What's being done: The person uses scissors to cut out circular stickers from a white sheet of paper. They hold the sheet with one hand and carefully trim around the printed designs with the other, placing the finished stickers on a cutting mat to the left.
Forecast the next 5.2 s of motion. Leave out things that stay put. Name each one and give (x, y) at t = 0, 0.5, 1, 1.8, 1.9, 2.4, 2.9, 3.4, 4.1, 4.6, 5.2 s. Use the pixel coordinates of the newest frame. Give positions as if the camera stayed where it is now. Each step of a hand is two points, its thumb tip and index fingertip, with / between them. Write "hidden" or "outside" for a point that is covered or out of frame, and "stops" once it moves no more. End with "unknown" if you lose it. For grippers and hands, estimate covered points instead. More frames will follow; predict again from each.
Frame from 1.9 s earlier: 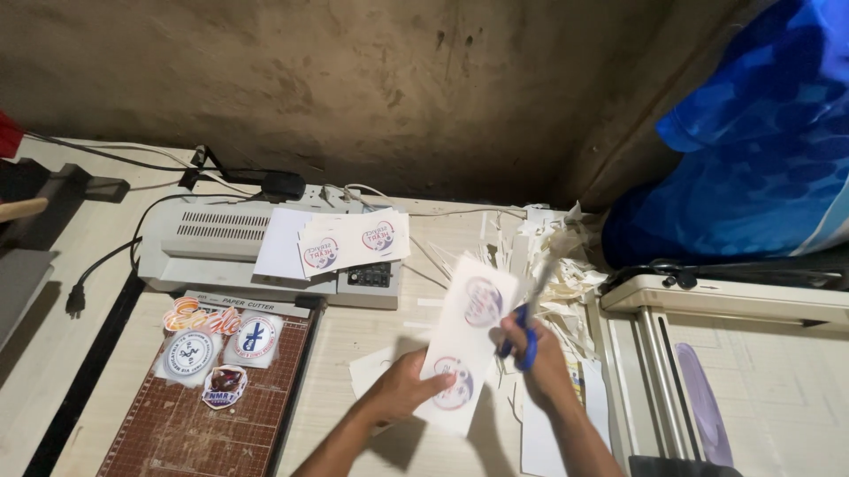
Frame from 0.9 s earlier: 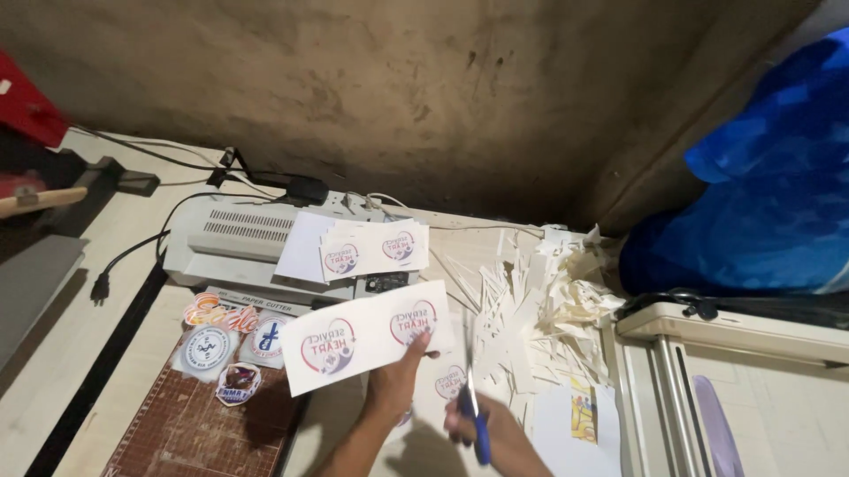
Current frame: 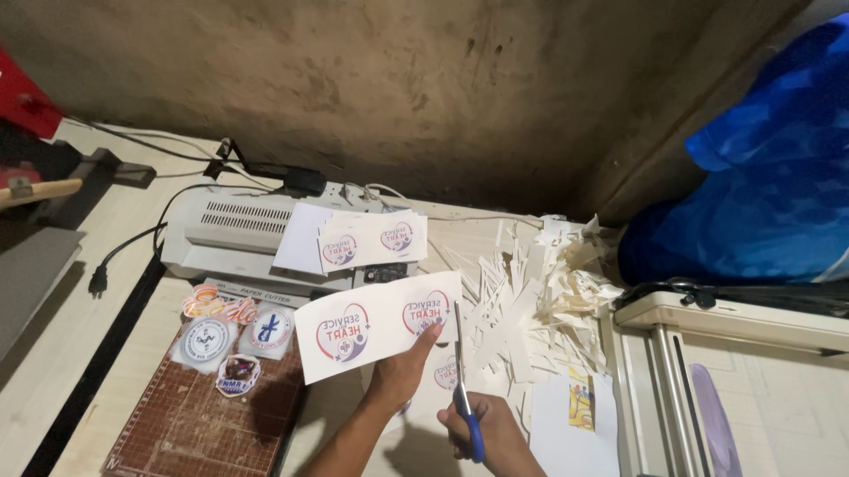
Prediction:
blue-handled scissors: (462, 382) (471, 373) (509, 339) (460, 389) (451, 397) (453, 388) (455, 382) (460, 369) (474, 354) (474, 353) (483, 340)
white sheet with two heart logos: (381, 326) (398, 338) (402, 324) (407, 274) (409, 274) (413, 274) (423, 279) (429, 287) (440, 303) (442, 304) (450, 314)
left hand: (438, 327)/(432, 309) (451, 344)/(448, 328) (442, 365)/(449, 342) (422, 326)/(415, 311) (422, 324)/(416, 308) (429, 325)/(425, 310) (431, 332)/(427, 314) (437, 338)/(434, 321) (450, 357)/(444, 334) (450, 357)/(446, 335) (459, 365)/(455, 348)
right hand: (441, 408)/(455, 427) (448, 397)/(456, 412) (490, 359)/(477, 358) (441, 419)/(443, 418) (431, 430)/(438, 435) (434, 417)/(442, 430) (434, 411)/(444, 425) (438, 396)/(448, 410) (449, 376)/(456, 392) (448, 373)/(452, 389) (457, 357)/(452, 365)

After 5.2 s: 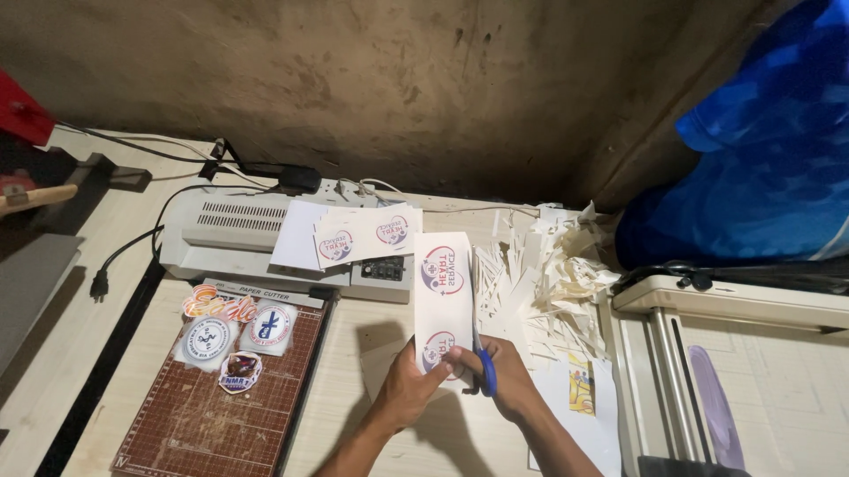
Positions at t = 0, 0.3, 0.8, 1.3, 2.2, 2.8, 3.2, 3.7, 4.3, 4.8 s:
blue-handled scissors: (479, 331) (479, 331) (484, 327) (547, 294) (469, 355) (453, 373) (454, 374) (464, 367) (521, 334) (540, 331)
white sheet with two heart logos: (444, 306) (446, 309) (453, 318) (463, 355) (379, 317) (381, 315) (383, 318) (395, 323) (464, 396) (459, 372)
left hand: (455, 357)/(451, 340) (451, 366)/(449, 340) (457, 373)/(454, 343) (445, 404)/(448, 365) (426, 323)/(424, 311) (429, 320)/(428, 309) (433, 320)/(434, 311) (446, 336)/(444, 328) (452, 444)/(458, 422) (423, 398)/(425, 387)
right hand: (452, 349)/(449, 357) (453, 349)/(449, 357) (460, 345)/(462, 359) (513, 313)/(514, 312) (449, 373)/(447, 380) (432, 402)/(438, 411) (431, 398)/(443, 414) (441, 392)/(450, 405) (491, 352)/(492, 341) (506, 353)/(508, 352)

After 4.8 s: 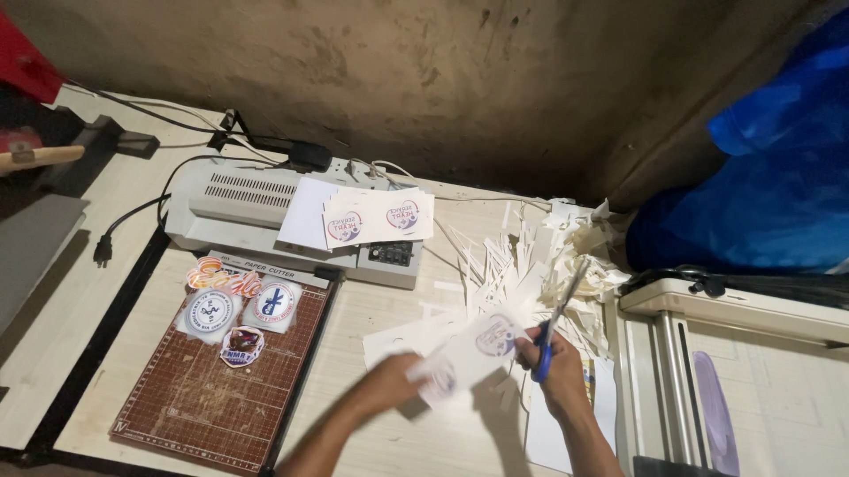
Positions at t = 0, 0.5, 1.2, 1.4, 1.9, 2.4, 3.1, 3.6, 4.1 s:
blue-handled scissors: (552, 322) (533, 339) (469, 376) (475, 374) (500, 383) (491, 399) (464, 385) (455, 382) (457, 375)
white sheet with two heart logos: (466, 358) (451, 327) (372, 235) (380, 224) stops
left hand: (430, 381)/(432, 370) (396, 340)/(394, 325) (328, 258)/(329, 252) (334, 243)/(334, 238) (378, 350)/(375, 335) (405, 397)/(397, 366) stops
right hand: (516, 341)/(518, 341) (502, 345)/(505, 348) (449, 401)/(465, 395) (454, 395)/(469, 398) (473, 393)/(478, 391) (465, 402)/(472, 397) (453, 392)/(473, 378) (458, 391)/(471, 377) (465, 386)/(476, 369)

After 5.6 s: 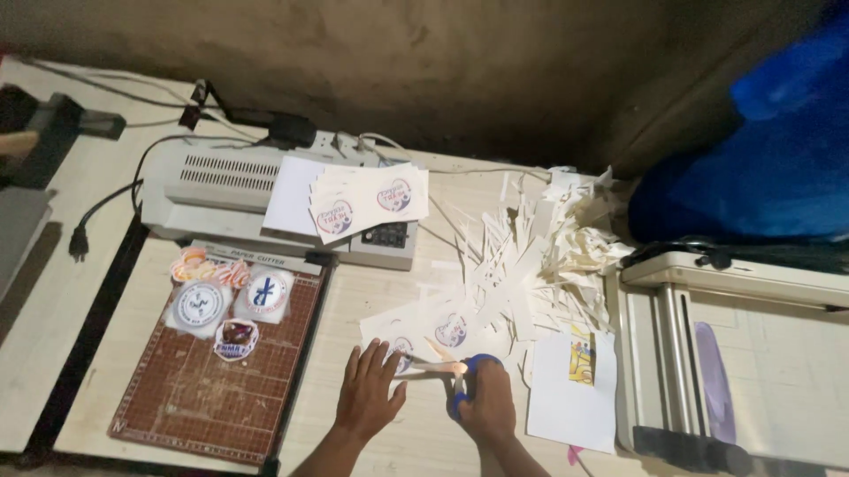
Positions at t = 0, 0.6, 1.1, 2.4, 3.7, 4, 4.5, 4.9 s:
blue-handled scissors: (452, 368) (457, 356) (497, 368) (452, 384) (463, 345) (465, 346) (514, 332) (547, 289)
white sheet with two heart logos: (426, 341) (426, 341) (429, 349) (383, 294) (386, 291) (390, 295) (424, 305) (474, 349)
left hand: (404, 380)/(397, 348) (385, 372)/(396, 361) (388, 373)/(384, 375) (415, 317)/(418, 302) (442, 318)/(441, 298) (445, 321)/(444, 308) (444, 354)/(444, 321) (437, 402)/(450, 384)
right hand: (468, 393)/(471, 360) (466, 393)/(477, 362) (477, 365)/(474, 370) (424, 417)/(429, 406) (434, 374)/(440, 384) (436, 368)/(446, 385) (493, 353)/(480, 364) (505, 312)/(517, 319)

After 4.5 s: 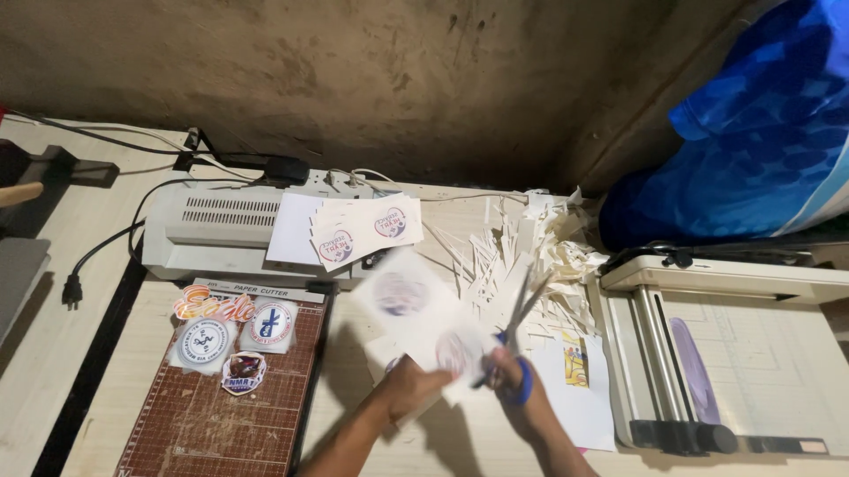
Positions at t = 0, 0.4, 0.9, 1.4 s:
blue-handled scissors: (511, 334) (535, 291) (527, 305) (460, 357)
white sheet with two heart logos: (423, 322) (474, 359) (436, 295) (382, 292)
left hand: (451, 361)/(446, 331) (448, 410)/(456, 394) (421, 353)/(432, 312) (429, 306)/(422, 296)
right hand: (495, 355)/(483, 369) (501, 316)/(512, 322) (490, 318)/(490, 324) (440, 380)/(438, 380)

